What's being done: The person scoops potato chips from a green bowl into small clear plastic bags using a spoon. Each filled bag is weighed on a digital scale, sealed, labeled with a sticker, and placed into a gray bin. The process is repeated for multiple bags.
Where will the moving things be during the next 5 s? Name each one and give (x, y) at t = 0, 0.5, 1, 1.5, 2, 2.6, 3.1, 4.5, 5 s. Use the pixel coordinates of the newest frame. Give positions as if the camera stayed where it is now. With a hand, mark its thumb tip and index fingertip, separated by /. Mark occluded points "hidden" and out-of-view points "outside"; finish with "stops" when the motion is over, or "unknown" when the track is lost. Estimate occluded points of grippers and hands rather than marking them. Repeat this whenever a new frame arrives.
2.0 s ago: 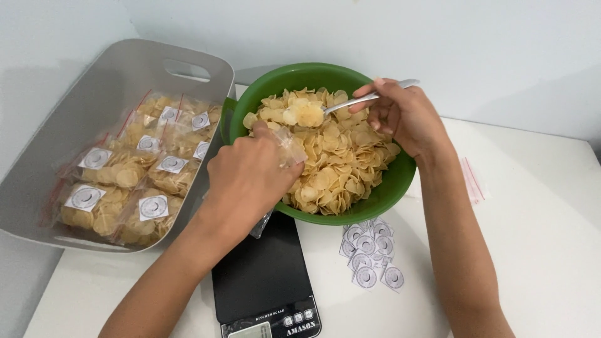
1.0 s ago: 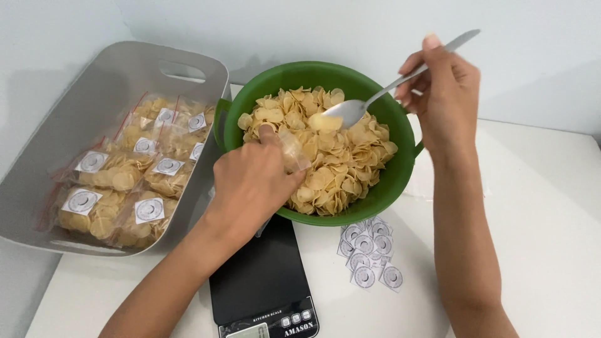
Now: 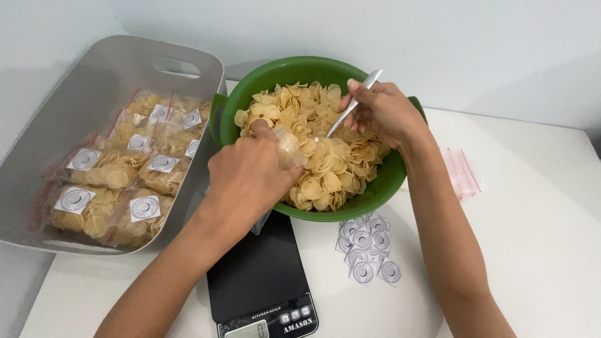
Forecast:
metal spoon: (346, 113) (349, 99) (351, 97) (364, 83) (364, 91) (356, 92) (363, 88) (350, 103) (349, 96)
left hand: (293, 170)/(261, 145) (293, 168)/(259, 142) (305, 157)/(252, 119) (302, 160)/(256, 121) (303, 160)/(257, 125) (301, 160)/(254, 122) (300, 159)/(255, 116) (292, 164)/(258, 136) (293, 159)/(259, 133)
right hand: (350, 83)/(341, 105) (372, 65)/(351, 86) (375, 59)/(354, 88) (394, 45)/(366, 71) (371, 63)/(358, 89) (361, 65)/(348, 93) (378, 54)/(358, 84) (353, 82)/(341, 99) (370, 71)/(348, 87)

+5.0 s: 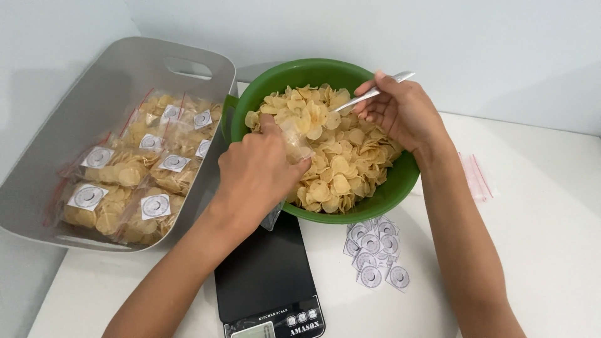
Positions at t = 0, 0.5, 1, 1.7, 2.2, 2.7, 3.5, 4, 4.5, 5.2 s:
metal spoon: (357, 100) (357, 99) (365, 90) (360, 93) (357, 93) (345, 102) (356, 116) (354, 118) (354, 104) (338, 123)
small clear plastic zip bag: (290, 158) (288, 158) (290, 153) (280, 146) (285, 145) (274, 144) (282, 143) (282, 142) (278, 142) (289, 157)
left hand: (301, 161)/(267, 135) (307, 156)/(260, 115) (312, 155)/(270, 129) (302, 149)/(264, 122) (317, 144)/(277, 122) (305, 138)/(263, 120) (310, 145)/(260, 108) (309, 142)/(263, 114) (307, 141)/(270, 129) (313, 157)/(275, 130)
right hand: (378, 75)/(357, 91) (385, 66)/(363, 89) (401, 65)/(380, 76) (379, 70)/(363, 87) (375, 70)/(360, 86) (364, 82)/(351, 99) (359, 92)/(351, 117) (362, 96)/(350, 112) (380, 78)/(361, 95) (350, 104)/(327, 121)

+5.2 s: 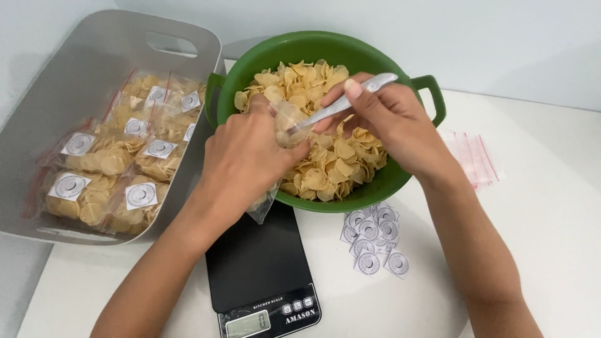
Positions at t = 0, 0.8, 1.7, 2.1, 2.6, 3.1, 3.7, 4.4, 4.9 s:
metal spoon: (333, 108) (348, 101) (394, 68) (367, 137) (376, 86) (412, 87) (399, 98) (420, 59) (364, 80)
small clear plastic zip bag: (282, 146) (263, 146) (263, 148) stops
left hand: (308, 146)/(266, 116) (305, 130)/(264, 124) (297, 132)/(264, 131) (298, 134)/(267, 128) (300, 133)/(261, 133) (297, 133)/(260, 128) (299, 135)/(263, 129) (298, 134)/(263, 121) (296, 137)/(264, 131)
right hand: (346, 87)/(321, 106) (375, 83)/(354, 86) (415, 52)/(403, 56) (383, 108)/(366, 119) (391, 57)/(385, 72) (453, 28)/(440, 52) (403, 67)/(401, 85) (474, 8)/(430, 42) (385, 51)/(365, 75)

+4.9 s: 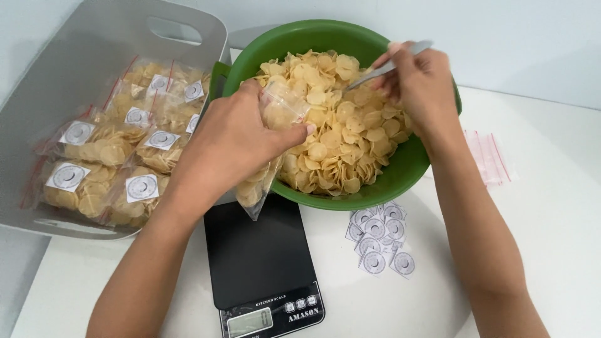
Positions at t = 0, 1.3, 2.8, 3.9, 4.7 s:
metal spoon: (374, 73) (388, 58) (373, 74) (365, 72) (352, 94)
small clear plastic zip bag: (270, 146) (285, 141) (280, 145) stops
left hand: (304, 131)/(270, 124) (311, 138)/(273, 128) (306, 137)/(270, 128) (304, 135)/(273, 118) (314, 136)/(271, 112)
right hand: (397, 43)/(375, 68) (440, 15)/(408, 42) (399, 40)/(378, 67) (401, 40)/(379, 60) (386, 58)/(352, 82)

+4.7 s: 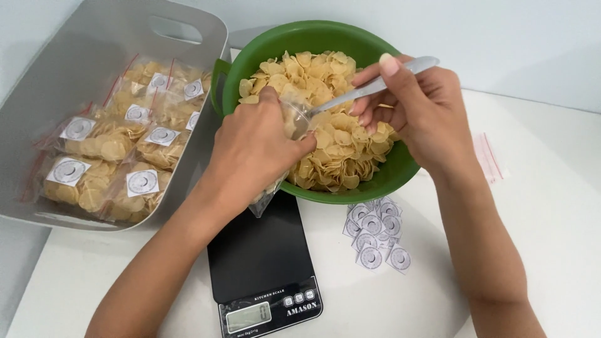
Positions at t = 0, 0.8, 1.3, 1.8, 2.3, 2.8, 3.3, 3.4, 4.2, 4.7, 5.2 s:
metal spoon: (352, 95) (392, 75) (363, 94) (365, 92) (367, 88) (374, 72) (366, 82) (352, 96) (358, 73) (376, 75) (366, 92)
left hand: (314, 137)/(272, 113) (310, 134)/(272, 117) (308, 134)/(271, 117) (311, 135)/(268, 101) (308, 123)/(274, 109) (311, 129)/(275, 111) (315, 137)/(270, 106) (315, 138)/(272, 109) (311, 138)/(272, 107) (310, 139)/(274, 115) (310, 138)/(273, 113)
right hand: (385, 61)/(352, 83) (421, 30)/(401, 58) (370, 61)/(361, 90) (377, 59)/(364, 85) (386, 52)/(370, 80) (408, 37)/(384, 61) (400, 45)/(370, 72) (376, 67)/(348, 91) (374, 58)/(363, 70) (403, 42)/(382, 66) (383, 59)/(369, 84)

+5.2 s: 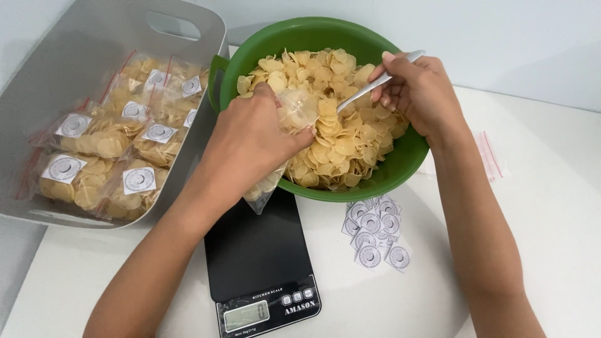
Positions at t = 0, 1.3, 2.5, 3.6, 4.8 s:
metal spoon: (366, 89) (372, 82) (375, 86) (363, 102) (363, 88)
right hand: (384, 56)/(369, 81) (406, 46)/(378, 71) (395, 40)/(377, 78) (376, 59)/(366, 89) (403, 55)/(366, 80)

